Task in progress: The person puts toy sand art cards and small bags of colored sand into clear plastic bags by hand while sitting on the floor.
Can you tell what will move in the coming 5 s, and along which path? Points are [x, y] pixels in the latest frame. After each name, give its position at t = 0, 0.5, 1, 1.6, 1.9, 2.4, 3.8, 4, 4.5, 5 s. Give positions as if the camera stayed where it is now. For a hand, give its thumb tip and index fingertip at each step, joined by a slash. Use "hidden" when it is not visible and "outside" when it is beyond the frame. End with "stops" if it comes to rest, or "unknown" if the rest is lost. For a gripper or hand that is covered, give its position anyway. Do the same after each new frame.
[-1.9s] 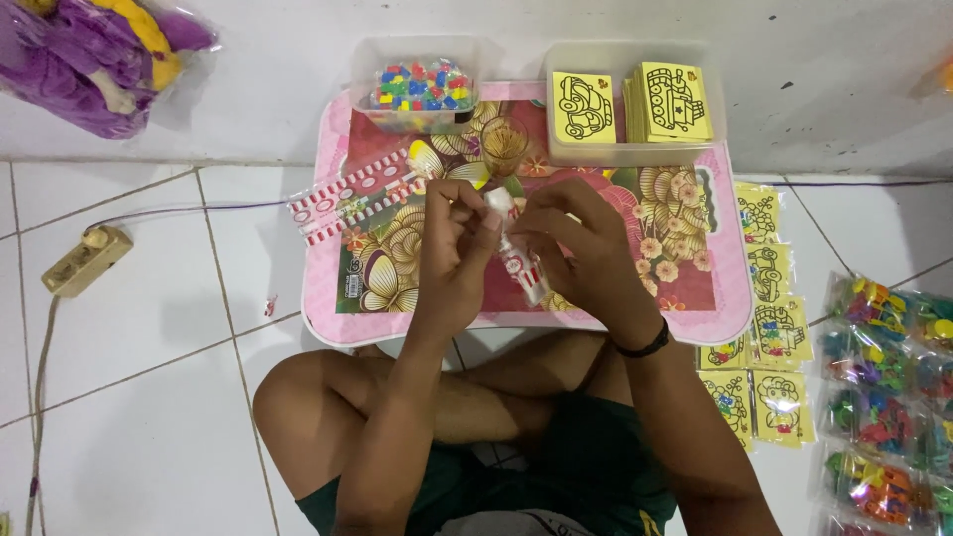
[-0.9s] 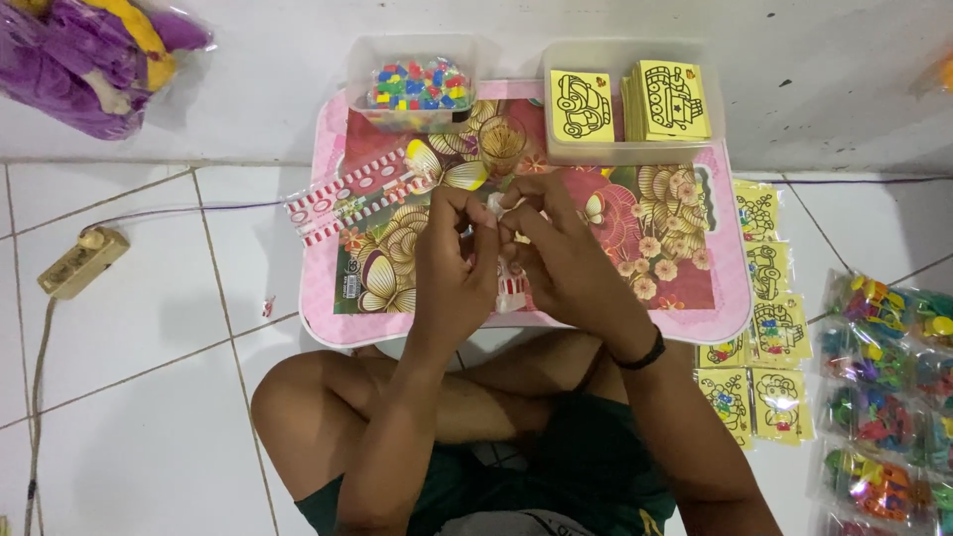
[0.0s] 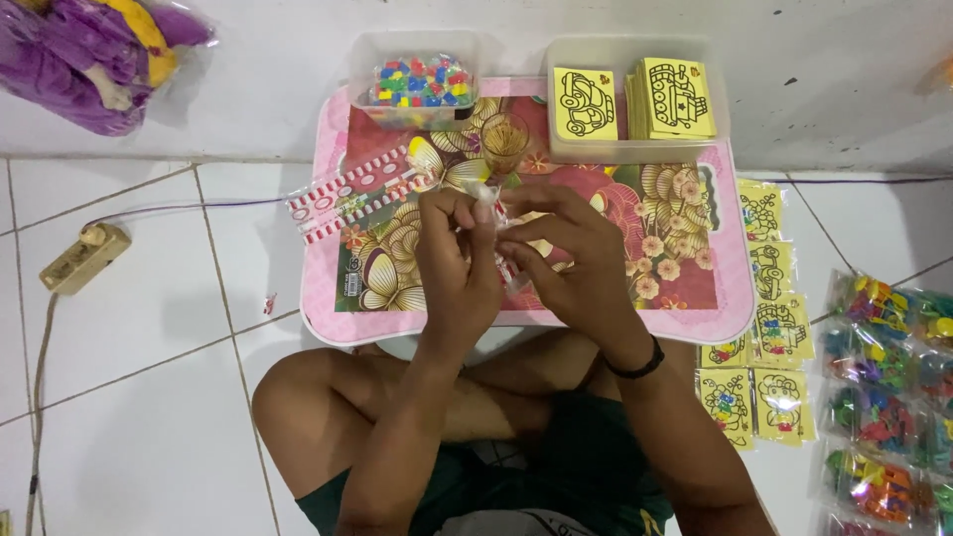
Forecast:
pack of clear plastic bags: [497, 238] [496, 243] [493, 240] [496, 244] [505, 242] [507, 232] [525, 239] [530, 224] [527, 239] [526, 252]
left hand: [480, 205]/[472, 227] [468, 199]/[458, 226] [460, 193]/[452, 221] [466, 194]/[456, 223] [481, 199]/[468, 220] [488, 187]/[474, 193] [533, 241]/[547, 240] [554, 248]/[550, 221] [545, 249]/[531, 241] [537, 234]/[526, 248]
right hand: [498, 244]/[497, 237] [502, 236]/[501, 249] [496, 256]/[489, 214] [506, 254]/[506, 262] [521, 253]/[527, 247] [520, 240]/[518, 233] [559, 248]/[564, 260] [555, 223]/[554, 233] [543, 237]/[559, 241] [537, 232]/[547, 246]

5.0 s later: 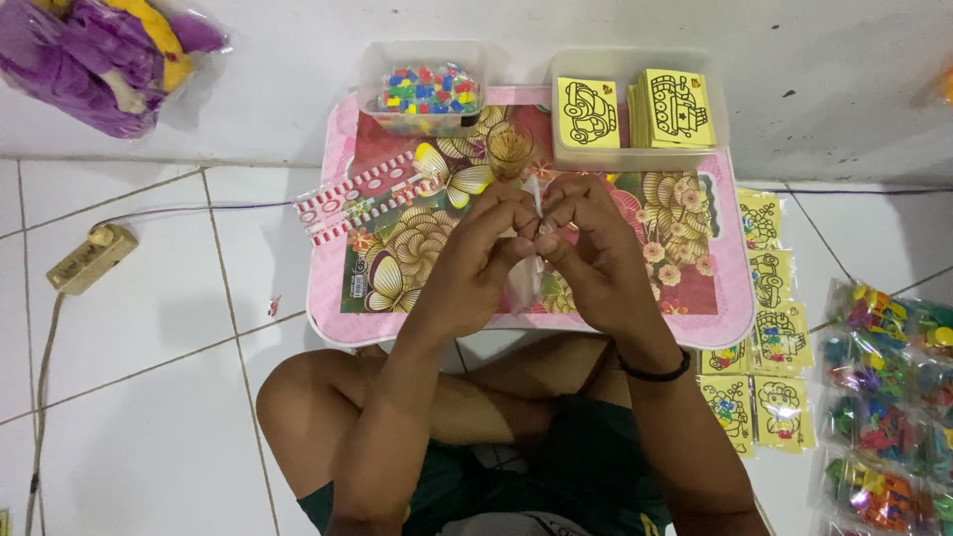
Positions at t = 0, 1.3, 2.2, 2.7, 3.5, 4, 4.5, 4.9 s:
pack of clear plastic bags: [527, 250] [518, 240] [513, 241] [498, 255] [462, 252] [427, 232] [398, 218] [405, 222]
single clear plastic bag: hidden hidden hidden [526, 242] [553, 216] [578, 222] [565, 230] [559, 236]
left hand: [537, 232]/[527, 247] [501, 225]/[503, 229] [493, 212]/[498, 214] [491, 228]/[506, 216] [460, 228]/[468, 218] [423, 206]/[434, 194] [451, 210]/[465, 194] [509, 240]/[518, 229]
right hand: [537, 230]/[548, 245] [519, 295]/[527, 240] [577, 190]/[562, 184] [543, 242]/[553, 213] [601, 194]/[610, 195] [637, 202]/[643, 199] [631, 206]/[636, 207] [628, 210]/[631, 210]

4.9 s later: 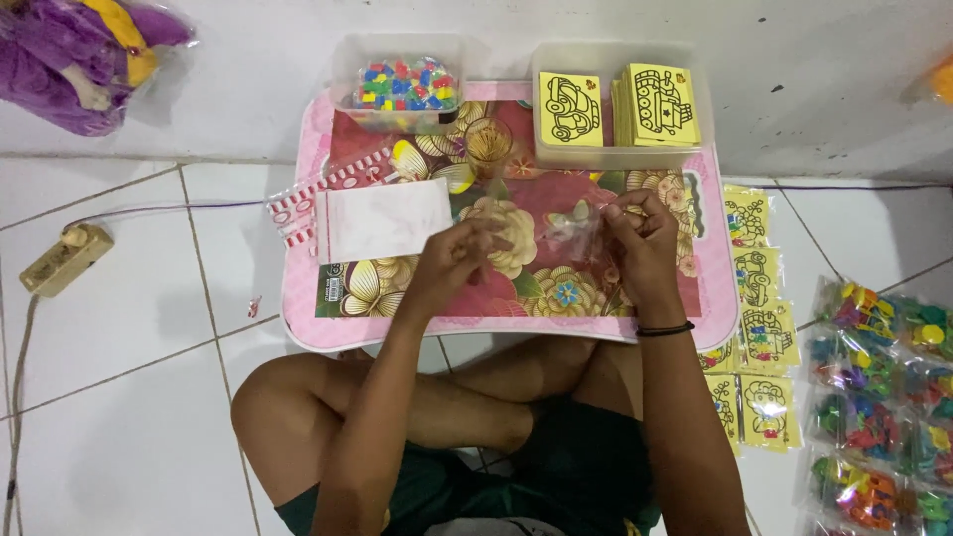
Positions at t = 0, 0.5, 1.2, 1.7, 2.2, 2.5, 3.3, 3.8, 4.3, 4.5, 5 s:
single clear plastic bag: [543, 235] [521, 245] [539, 255] [537, 246] [526, 251] [517, 260] [555, 270] [536, 247] [527, 243] [532, 245] [536, 234]
left hand: [491, 241]/[502, 229] [496, 232]/[501, 239] [520, 258]/[528, 261] [509, 261]/[519, 262] [512, 256]/[515, 260] [513, 260]/[516, 257] [513, 267]/[525, 261] [507, 244]/[511, 246] [503, 244]/[518, 253] [519, 244]/[526, 255] [507, 239]/[514, 246]
right hand: [613, 209]/[616, 209] [594, 230]/[582, 195] [562, 242]/[572, 238] [570, 235]/[567, 228] [571, 240]/[576, 207] [549, 257]/[542, 227] [608, 255]/[566, 260] [619, 221]/[565, 221] [567, 236]/[558, 238] [563, 231]/[553, 251] [589, 211]/[584, 232]

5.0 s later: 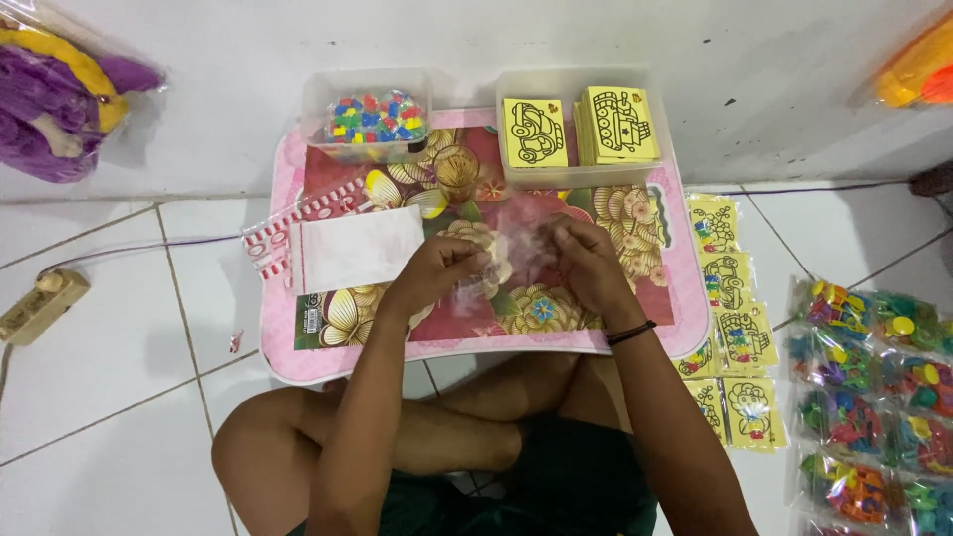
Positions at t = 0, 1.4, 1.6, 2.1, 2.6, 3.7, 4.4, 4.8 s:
single clear plastic bag: [509, 253] [507, 254] [505, 256] [492, 272] [491, 268] [482, 260] [492, 262] [502, 266]
yellow tank sand art card: [621, 124] [627, 113] [623, 107] [594, 171] [564, 195] [561, 213] [545, 227] [519, 240]
left hand: [482, 259]/[490, 266] [488, 260]/[494, 275] [493, 260]/[499, 278] [485, 261]/[484, 279] [479, 257]/[481, 271] [471, 243]/[481, 263] [474, 253]/[483, 262] [481, 267]/[489, 273]
right hand: [558, 229]/[555, 249] [624, 152]/[624, 147] [647, 135]/[642, 125] [626, 193]/[651, 156] [597, 214]/[622, 188] [590, 233]/[613, 214] [580, 235]/[594, 210] [550, 227]/[551, 199]

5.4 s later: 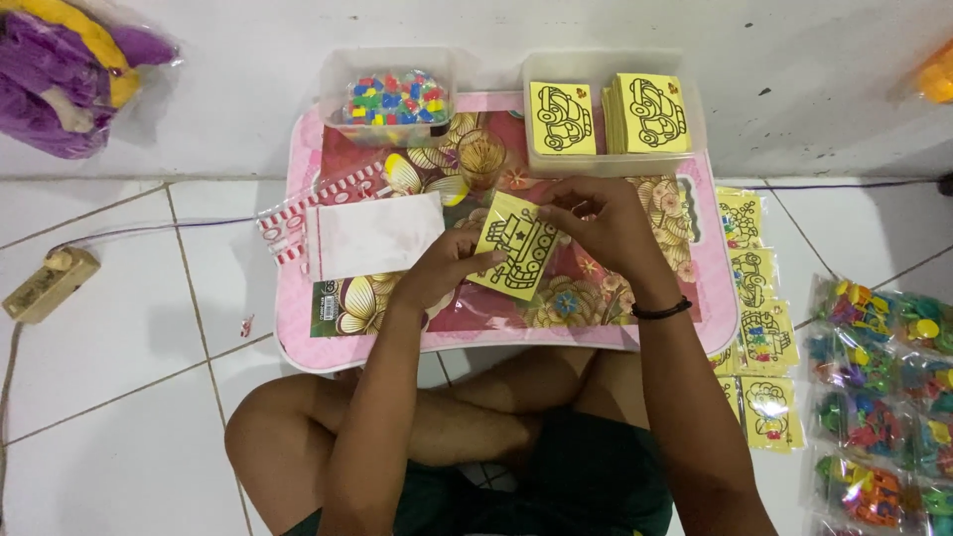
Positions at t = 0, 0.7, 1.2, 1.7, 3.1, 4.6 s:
single clear plastic bag: [509, 261] [506, 260] [509, 263] [509, 268] [436, 229] [424, 216]
yellow tank sand art card: [515, 246] [506, 264] [506, 270] [503, 277] [432, 240] [421, 231]
left hand: [505, 260]/[506, 262] [500, 252]/[506, 251] [501, 248]/[504, 257] [505, 247]/[503, 263] [419, 234]/[427, 219] [405, 228]/[415, 206]
right hand: [542, 215]/[541, 202] [528, 237]/[524, 212] [532, 247]/[525, 220] [529, 246]/[526, 231] [568, 212]/[562, 195] [382, 80]/[375, 65]

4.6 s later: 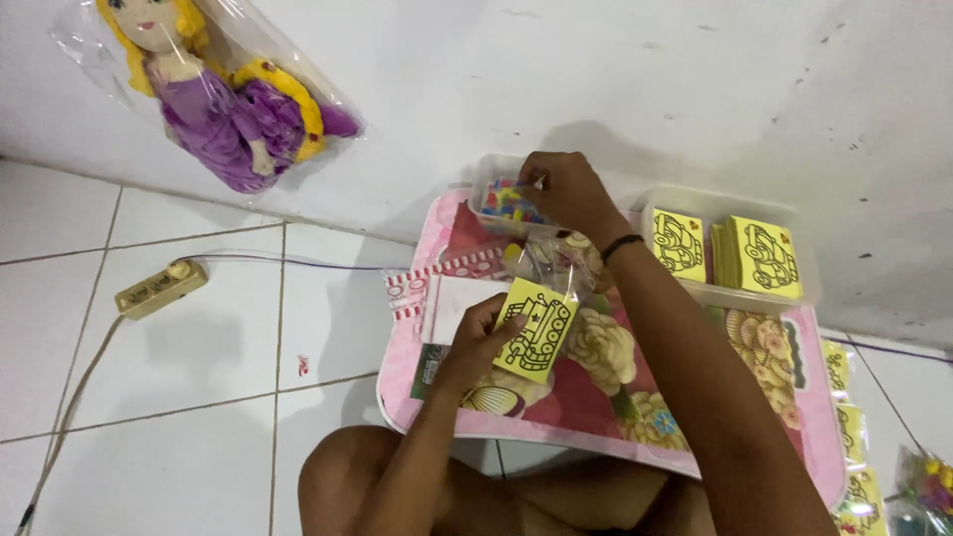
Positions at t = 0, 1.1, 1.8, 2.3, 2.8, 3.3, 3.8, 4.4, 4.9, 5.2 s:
single clear plastic bag: [539, 316] [592, 355] [583, 355] [585, 362] [594, 357] [602, 335] [599, 339] [597, 342] [575, 305] [574, 303]
yellow tank sand art card: [533, 329] [578, 365] [572, 362] [575, 368] [583, 359] [587, 335] [583, 339] [577, 342] [553, 309] [550, 307]
small packet of colored sand: [524, 191] [643, 315] [592, 344] [588, 352] [590, 344] [601, 314] [584, 327] [583, 331] [545, 299] [541, 296]
left hand: [520, 324]/[530, 305] [576, 351]/[581, 338] [576, 352]/[582, 338] [569, 361]/[575, 346] [554, 339]/[560, 325] [555, 327]/[560, 327] [556, 336]/[561, 331] [554, 340]/[557, 326] [533, 306]/[538, 300] [529, 304]/[528, 298]
right hand: [525, 193]/[523, 181] [662, 311]/[665, 299] [618, 336]/[621, 326] [622, 333]/[621, 311] [628, 331]/[618, 329] [631, 315]/[640, 342] [603, 330]/[601, 327] [590, 301]/[596, 322] [621, 294]/[623, 274] [611, 308]/[624, 293]

